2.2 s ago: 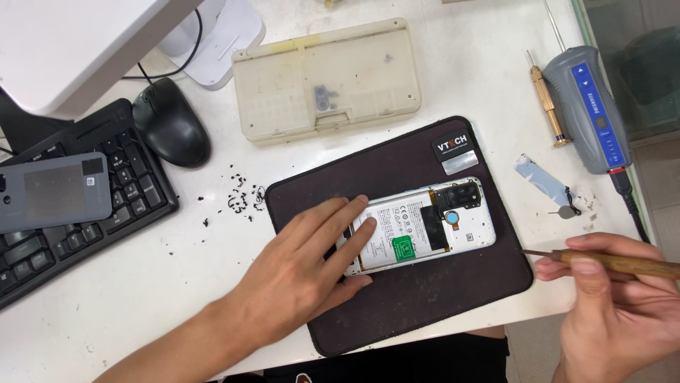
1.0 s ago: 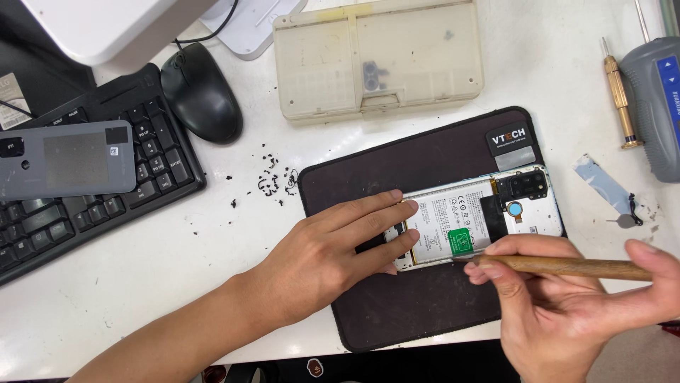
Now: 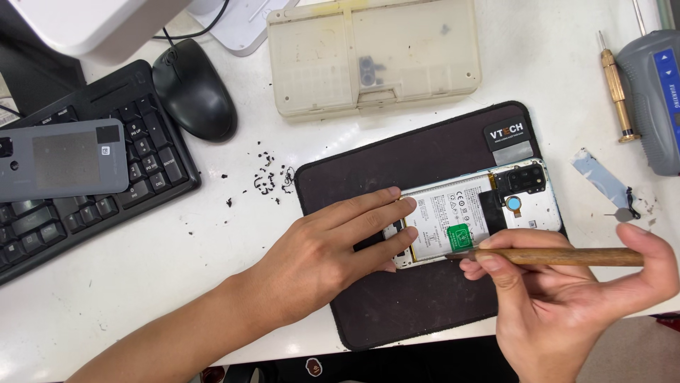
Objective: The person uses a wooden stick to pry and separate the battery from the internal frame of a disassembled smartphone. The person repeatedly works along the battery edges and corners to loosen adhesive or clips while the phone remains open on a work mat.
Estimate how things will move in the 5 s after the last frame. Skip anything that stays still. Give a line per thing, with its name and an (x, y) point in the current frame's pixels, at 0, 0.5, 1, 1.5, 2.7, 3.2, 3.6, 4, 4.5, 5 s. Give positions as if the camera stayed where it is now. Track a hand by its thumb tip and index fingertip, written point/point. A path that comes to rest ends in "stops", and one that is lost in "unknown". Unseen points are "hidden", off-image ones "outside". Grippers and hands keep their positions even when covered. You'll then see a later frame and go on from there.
wooden-handled scraper tool: (547, 256) (534, 260) (547, 255) (514, 253) (529, 256) (525, 254) (517, 256) (500, 272) (531, 260) (566, 258)
right hand: (489, 238)/(594, 217) (482, 239)/(586, 220) (488, 239)/(597, 211) (467, 248)/(566, 216) (471, 238)/(574, 207) (471, 244)/(570, 211) (466, 244)/(564, 215) (454, 257)/(547, 240) (479, 251)/(558, 224) (506, 244)/(597, 223)

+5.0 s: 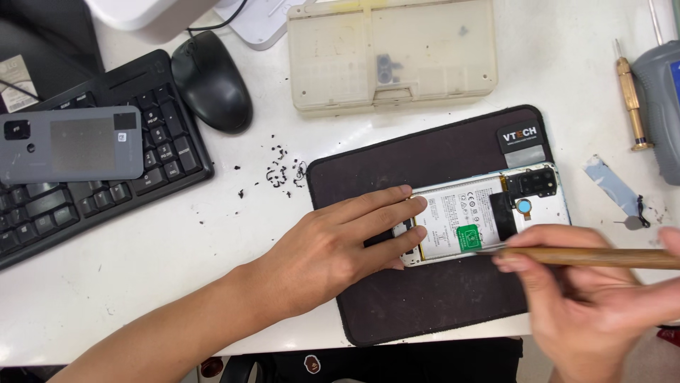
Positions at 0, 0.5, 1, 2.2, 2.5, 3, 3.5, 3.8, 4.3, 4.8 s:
wooden-handled scraper tool: (579, 256) (566, 265) (591, 251) (608, 261) (616, 256) (617, 261) (596, 257) (577, 251) (546, 262) (523, 260)
left hand: (397, 267)/(422, 232) (395, 265)/(420, 230) (458, 379)/(469, 282) (345, 355)/(294, 271) (420, 292)/(422, 234) (404, 274)/(438, 249) (409, 254)/(422, 197) (411, 269)/(422, 203) (403, 269)/(415, 205) (398, 260)/(420, 206)
right hand: (518, 243)/(613, 221) (498, 246)/(615, 228) (545, 245)/(648, 215) (555, 247)/outside (557, 245)/outside (564, 244)/outside (535, 250)/outside (519, 246)/(643, 212) (494, 254)/(588, 240) (471, 255)/(558, 243)

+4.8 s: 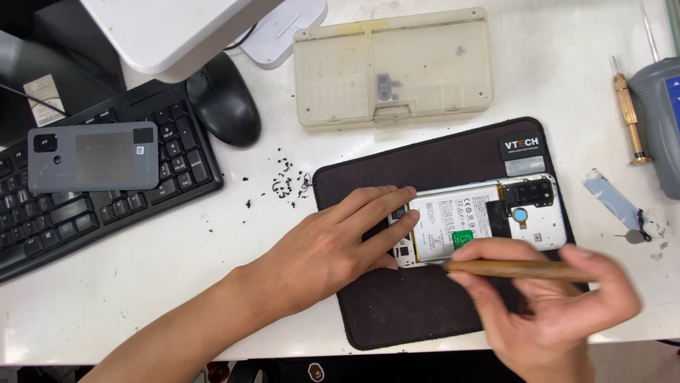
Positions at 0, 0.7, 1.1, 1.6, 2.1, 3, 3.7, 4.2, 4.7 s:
wooden-handled scraper tool: (513, 269) (531, 265) (511, 284) (487, 275) (539, 259) (502, 257) (533, 256) (582, 232) (543, 240)
opened smartphone with exposed battery: (475, 221) (478, 221) (478, 222) (481, 223) (480, 223) (482, 224) (477, 224) (476, 228) (483, 268)
left hand: (393, 268)/(415, 216) (396, 263)/(413, 214) (395, 263)/(412, 214) (396, 268)/(416, 214) (395, 269)/(414, 215) (398, 268)/(418, 216) (391, 308)/(396, 275) (411, 284)/(405, 220) (427, 331)/(408, 281)
right hand: (465, 265)/(545, 253) (475, 258)/(554, 243) (458, 270)/(532, 269) (455, 273)/(530, 258) (482, 259)/(568, 225) (460, 259)/(549, 222) (489, 257)/(593, 204) (536, 229)/(535, 224) (481, 244)/(524, 203)

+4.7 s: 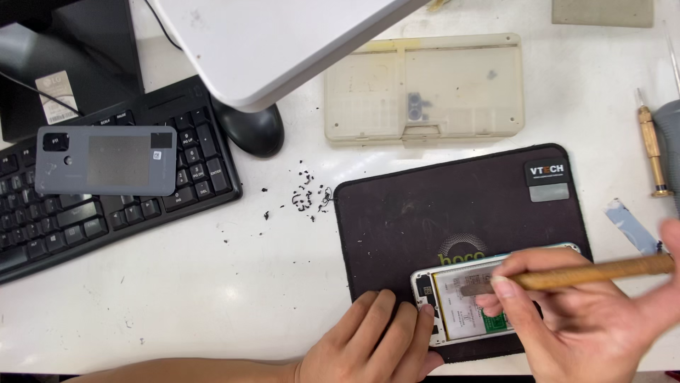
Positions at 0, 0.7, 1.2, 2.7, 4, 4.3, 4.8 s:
wooden-handled scraper tool: (569, 277) (481, 234) (486, 235) (479, 232) stops
left hand: (445, 362)/(426, 308) (433, 347)/(405, 300) stops
right hand: (500, 273)/(553, 239) (444, 254)/(502, 185) (448, 251)/(510, 182) (447, 254)/(502, 177) (438, 245)/(491, 174) stops

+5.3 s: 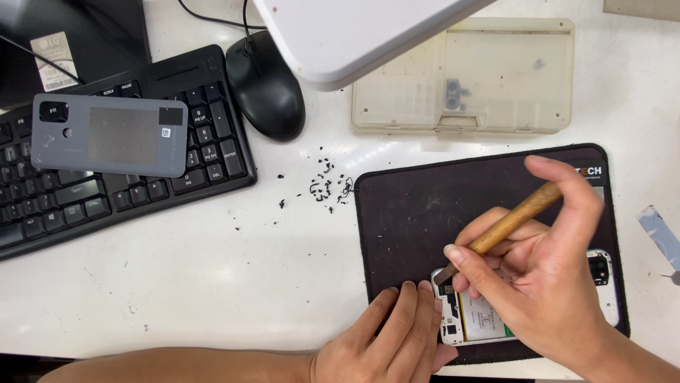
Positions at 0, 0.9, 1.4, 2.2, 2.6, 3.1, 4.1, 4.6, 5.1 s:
wooden-handled scraper tool: (499, 233) (505, 236) (511, 233) (524, 197) (509, 200) (511, 201) (504, 206) stops
opened smartphone with exposed battery: (524, 298) (526, 300) (526, 299) (538, 297) stops
left hand: (452, 344)/(424, 293) (454, 346)/(424, 294) (453, 347)/(422, 295) (446, 330)/(438, 293) stops
right hand: (463, 250)/(527, 169) (462, 254)/(532, 174) (469, 251)/(540, 175) (492, 214)/(580, 119) (476, 222)/(543, 135) (473, 226)/(540, 135) (473, 228)/(537, 140) (471, 230)/(535, 142) (474, 226)/(541, 137)

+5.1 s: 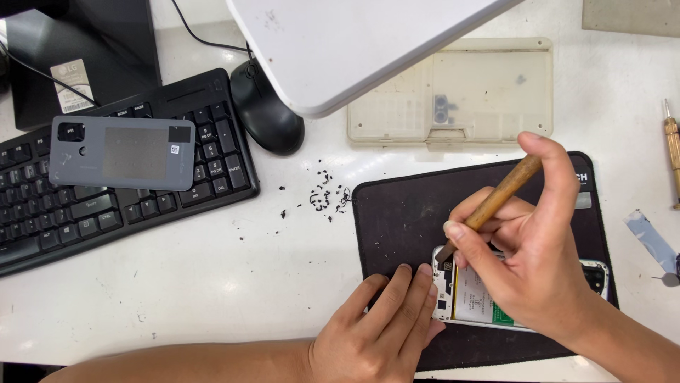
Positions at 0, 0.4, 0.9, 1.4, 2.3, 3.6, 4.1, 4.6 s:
wooden-handled scraper tool: (488, 210) (479, 212) (474, 220) (472, 218) (486, 206) (473, 224) (480, 221) (474, 223)
right hand: (460, 228)/(515, 145) (450, 233)/(504, 148) (449, 238)/(502, 160) (448, 240)/(496, 157) (458, 230)/(508, 147) (452, 245)/(496, 168) (450, 244)/(501, 164) (447, 247)/(497, 172)

